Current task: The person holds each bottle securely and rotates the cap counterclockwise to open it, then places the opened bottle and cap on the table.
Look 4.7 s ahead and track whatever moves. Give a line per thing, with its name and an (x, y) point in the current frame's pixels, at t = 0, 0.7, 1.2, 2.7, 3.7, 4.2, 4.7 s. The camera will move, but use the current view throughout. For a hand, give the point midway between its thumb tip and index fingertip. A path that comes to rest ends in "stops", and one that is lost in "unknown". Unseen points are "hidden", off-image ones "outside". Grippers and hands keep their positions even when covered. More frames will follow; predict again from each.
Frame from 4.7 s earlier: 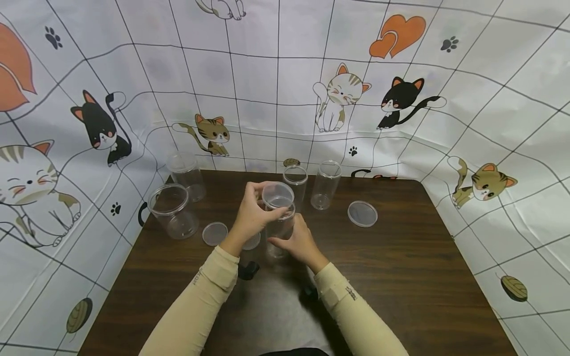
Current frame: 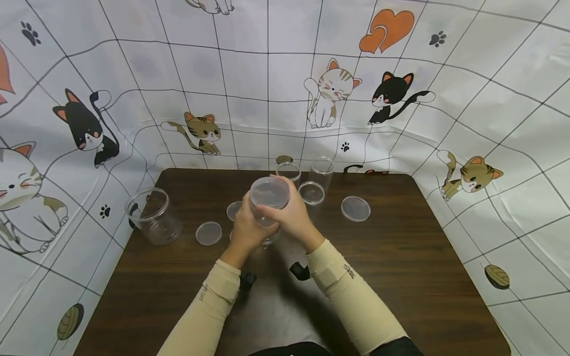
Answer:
wide clear plastic jar: (268, 217) (271, 229) (264, 223) (271, 220) (273, 229) (268, 217) (272, 230)
wide clear plastic lid: (269, 193) (272, 203) (268, 200) (275, 197) (275, 204) (272, 192) (272, 203)
left hand: (265, 205) (271, 218) (265, 212) (270, 208) (274, 217) (264, 204) (272, 221)
right hand: (262, 191) (262, 204) (270, 197) (276, 195) (275, 199) (266, 190) (268, 204)

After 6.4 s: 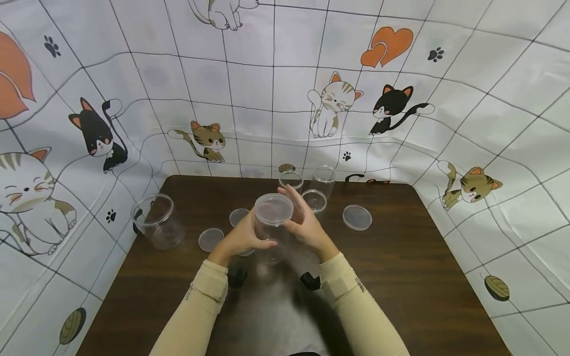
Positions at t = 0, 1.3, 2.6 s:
wide clear plastic jar: (272, 233) (269, 235) (252, 226)
wide clear plastic lid: (273, 209) (272, 210) (290, 202)
left hand: (273, 220) (271, 222) (254, 218)

